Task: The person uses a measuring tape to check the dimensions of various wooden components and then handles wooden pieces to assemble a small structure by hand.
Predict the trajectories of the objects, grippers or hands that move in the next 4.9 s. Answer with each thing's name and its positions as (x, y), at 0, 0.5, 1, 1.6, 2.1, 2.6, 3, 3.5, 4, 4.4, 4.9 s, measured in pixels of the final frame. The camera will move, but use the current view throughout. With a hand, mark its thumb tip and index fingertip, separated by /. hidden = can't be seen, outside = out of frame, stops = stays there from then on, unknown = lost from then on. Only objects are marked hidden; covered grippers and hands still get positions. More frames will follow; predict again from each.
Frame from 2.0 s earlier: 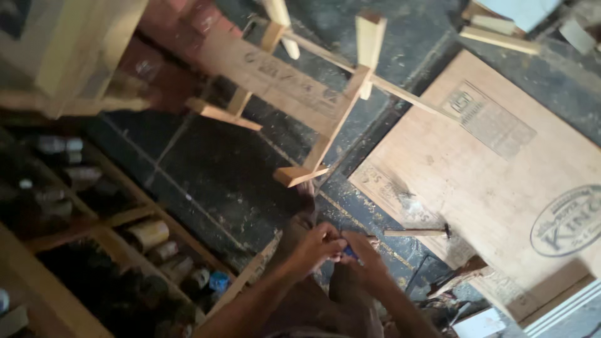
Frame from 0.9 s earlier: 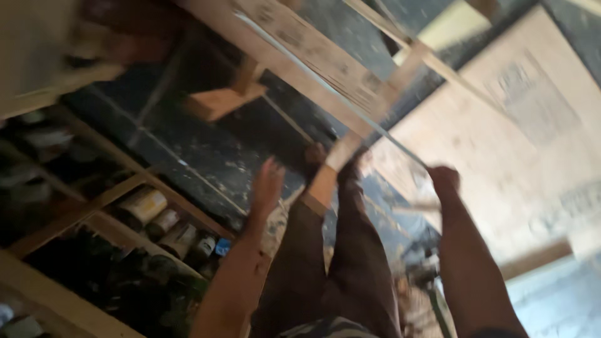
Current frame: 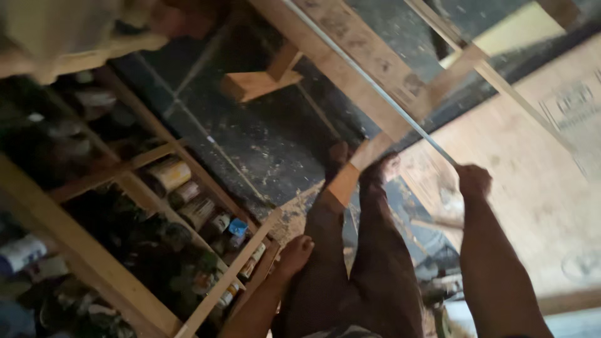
blue tape measure with white blade: (377, 88) (375, 85) (374, 88) (333, 111) (270, 124) (272, 126) (268, 122) (284, 128) (282, 124) (284, 126) (278, 125)
left hand: (312, 242)/(309, 241) (316, 242)/(313, 240) (314, 142)/(315, 154) (318, 86)/(321, 87) (251, 97)/(253, 101) (261, 106)/(261, 111) (264, 109)/(264, 114) (262, 106)/(268, 111) (238, 77)/(240, 79) (241, 77)/(239, 75) (236, 80)/(235, 75)
right hand: (451, 161)/(458, 166) (455, 162)/(462, 163) (453, 162)/(455, 163) (435, 200)/(436, 200) (384, 246)/(383, 243) (358, 228)/(360, 227) (344, 212)/(347, 210) (349, 210)/(355, 203) (352, 210)/(358, 206) (351, 211)/(356, 208) (349, 214)/(353, 207)

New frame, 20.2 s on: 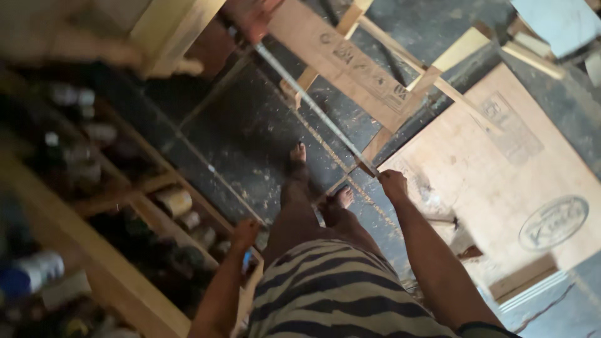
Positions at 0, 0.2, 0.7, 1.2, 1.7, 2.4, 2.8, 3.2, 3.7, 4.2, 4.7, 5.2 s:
blue tape measure with white blade: (319, 112) (320, 108) (324, 111) (323, 110) (330, 119) (315, 122) (312, 121) (309, 121) (310, 117) (311, 119) (314, 122) (317, 123)
left hand: (261, 218)/(257, 221) (275, 233)/(273, 236) (270, 262)/(268, 261) (274, 259)/(272, 259) (271, 257)/(269, 257) (279, 150)/(276, 150) (278, 84)/(272, 86) (274, 82)/(272, 78) (271, 74)/(264, 69) (266, 71)/(266, 68) (273, 76)/(270, 72) (278, 77)/(278, 76)
right hand: (379, 176)/(379, 177) (379, 174)/(379, 174) (380, 173)/(376, 172) (379, 172)/(376, 170) (380, 175)/(378, 175) (371, 187)/(369, 187) (371, 193)/(371, 191) (370, 188)/(369, 184) (370, 182)/(371, 181) (370, 181)/(371, 180) (376, 186)/(369, 179) (375, 191)/(372, 185)

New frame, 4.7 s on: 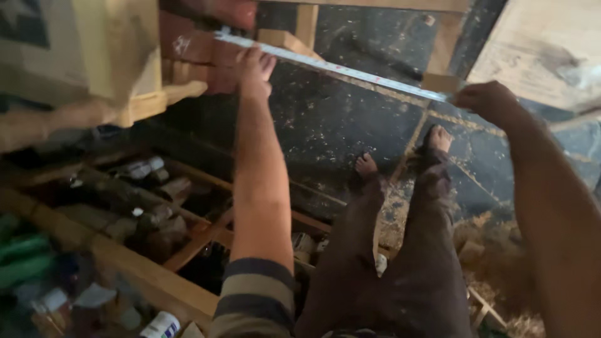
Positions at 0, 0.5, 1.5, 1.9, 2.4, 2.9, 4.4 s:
blue tape measure with white blade: (336, 69) (338, 67) (338, 70) (341, 68) (342, 66) (342, 66) (352, 71)
left hand: (256, 44)/(254, 43) (262, 42)/(264, 42) (263, 44)/(261, 44) (263, 44)/(263, 45) (263, 45)/(263, 46) (265, 49)/(264, 50) (276, 53)/(277, 56)
right hand: (469, 104)/(452, 100) (468, 112)/(458, 105) (471, 111)/(473, 110) (478, 106)/(480, 105) (483, 99)/(485, 99) stops

